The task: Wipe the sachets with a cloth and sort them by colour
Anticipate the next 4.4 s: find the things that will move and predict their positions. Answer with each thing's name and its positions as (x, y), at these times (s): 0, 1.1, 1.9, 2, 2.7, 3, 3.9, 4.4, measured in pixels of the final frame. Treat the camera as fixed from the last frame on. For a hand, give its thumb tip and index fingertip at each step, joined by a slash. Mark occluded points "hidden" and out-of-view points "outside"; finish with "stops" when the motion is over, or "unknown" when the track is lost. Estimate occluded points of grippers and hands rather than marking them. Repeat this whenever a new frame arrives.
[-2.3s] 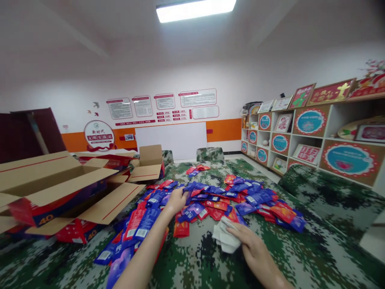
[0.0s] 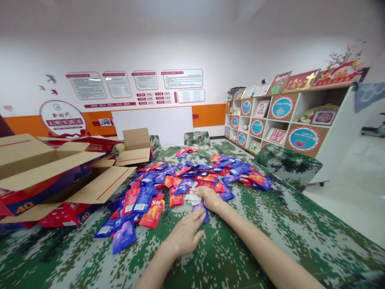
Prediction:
white cloth: (193, 197) (196, 198) (220, 191) (219, 191) (198, 206) (194, 211) (190, 219) (191, 196)
purple sachet: (202, 211) (203, 210) (200, 203) (199, 205) (203, 216) (197, 199) (195, 202) (196, 210)
left hand: (204, 235)/(209, 214) (204, 236)/(208, 219) (195, 207)/(201, 201) (193, 209)/(201, 203) (206, 240)/(207, 217) stops
right hand: (201, 196)/(192, 194) (206, 197)/(195, 193) (229, 198)/(219, 187) (229, 198)/(220, 187) (213, 207)/(199, 200) (203, 218)/(191, 209) (204, 225)/(190, 212) (199, 198)/(190, 192)

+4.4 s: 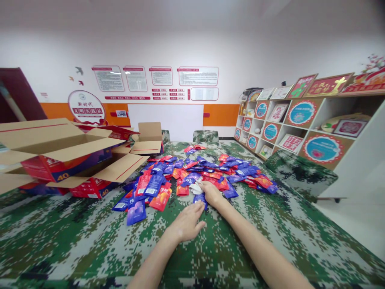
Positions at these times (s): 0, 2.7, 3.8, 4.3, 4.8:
white cloth: (196, 188) (231, 189) (231, 194) stops
left hand: (205, 225)/(207, 206) (225, 156)/(229, 152) (189, 183)/(194, 177) (211, 221)/(213, 206) (211, 230)/(214, 211)
right hand: (204, 190)/(196, 185) (239, 197)/(230, 189) (243, 201)/(230, 191) (242, 200)/(229, 192) (242, 195)/(228, 186)

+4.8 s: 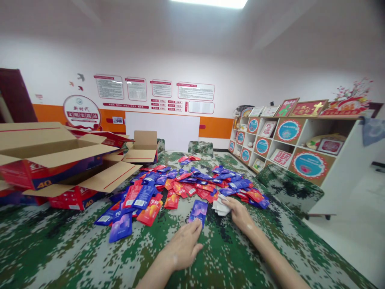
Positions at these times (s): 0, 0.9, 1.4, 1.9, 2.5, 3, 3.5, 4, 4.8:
white cloth: (221, 206) (192, 206) (188, 222) (192, 204) (210, 200) (210, 202) (209, 202) (210, 202) (190, 209)
purple sachet: (198, 213) (194, 218) (197, 207) (196, 217) (198, 213) (201, 212) (191, 204) (194, 210) (193, 221)
left hand: (201, 248)/(205, 226) (201, 247)/(205, 225) (201, 248)/(204, 228) (202, 247)/(205, 225) (201, 244)/(206, 225) (209, 227)/(201, 210) (184, 206)/(192, 197) (191, 217)/(192, 205) (190, 240)/(195, 222)
right hand: (234, 209)/(220, 199) (197, 206)/(191, 202) (200, 223)/(187, 213) (196, 204)/(190, 201) (221, 203)/(210, 193) (221, 207)/(210, 196) (221, 206)/(210, 197) (221, 208)/(210, 197) (202, 213)/(190, 205)

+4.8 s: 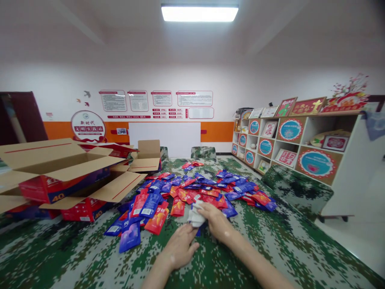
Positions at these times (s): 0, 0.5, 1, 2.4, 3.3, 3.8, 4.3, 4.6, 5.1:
white cloth: (196, 215) (193, 207) (190, 219) (211, 215) (211, 216) (212, 213) (210, 211) (210, 214) (211, 216)
purple sachet: (200, 227) (196, 221) (196, 226) (199, 214) hidden hidden hidden hidden hidden
red sachet: (178, 206) (178, 206) (178, 206) (178, 206) (178, 206) (178, 206) (178, 206) (178, 206) (186, 212)
left hand: (198, 247)/(202, 228) (198, 246)/(201, 225) (198, 247)/(201, 228) (203, 227)/(200, 212) (180, 199)/(187, 187) (164, 177)/(167, 172) (170, 177)/(167, 174) (181, 182)/(181, 171) (192, 235)/(192, 214)
right hand: (208, 218)/(196, 210) (200, 209)/(192, 204) (202, 222)/(191, 212) (224, 219)/(212, 210) (225, 221)/(212, 212) (219, 221)/(211, 212) (220, 219)/(211, 207) (224, 220)/(211, 210) (224, 220)/(212, 211)

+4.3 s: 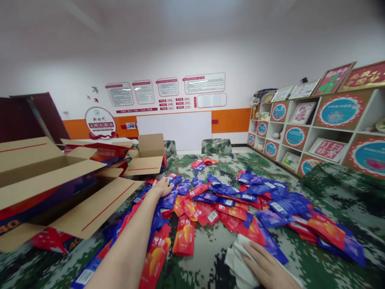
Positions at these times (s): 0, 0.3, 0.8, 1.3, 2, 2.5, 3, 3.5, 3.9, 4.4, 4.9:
white cloth: (241, 261) (241, 266) (244, 276) outside (213, 255) outside (212, 254) (235, 241) (241, 240) (208, 267) (204, 278)
red sachet: (185, 236) (185, 236) (197, 252) outside (226, 284) (222, 263) (225, 285) (227, 264) (213, 249) (216, 275) (213, 269)
left hand: (175, 185)/(172, 179) (188, 199)/(188, 181) outside/(208, 272) outside outside outside outside outside/(229, 270) (208, 268)/(215, 250) outside outside
right hand: (262, 281)/(242, 258) (269, 282)/(243, 259) outside/(245, 266) outside/(235, 284) (221, 256)/(208, 247) outside (221, 253)/(208, 242) (259, 256)/(236, 232) (261, 257)/(241, 232) (236, 279)/(210, 257) unknown

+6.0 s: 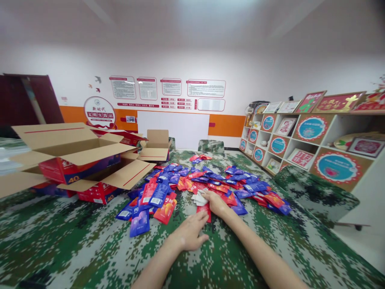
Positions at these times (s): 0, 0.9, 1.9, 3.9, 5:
white cloth: (200, 198) (222, 205) hidden (202, 193) (219, 189)
red sachet: (205, 211) (202, 194) hidden hidden hidden
left hand: (209, 241)/(212, 217) (196, 209)/(205, 196) (182, 170)/(181, 166) (209, 232)/(214, 216) (217, 218)/(210, 199)
right hand: (208, 199)/(200, 193) (236, 211)/(223, 200) unknown

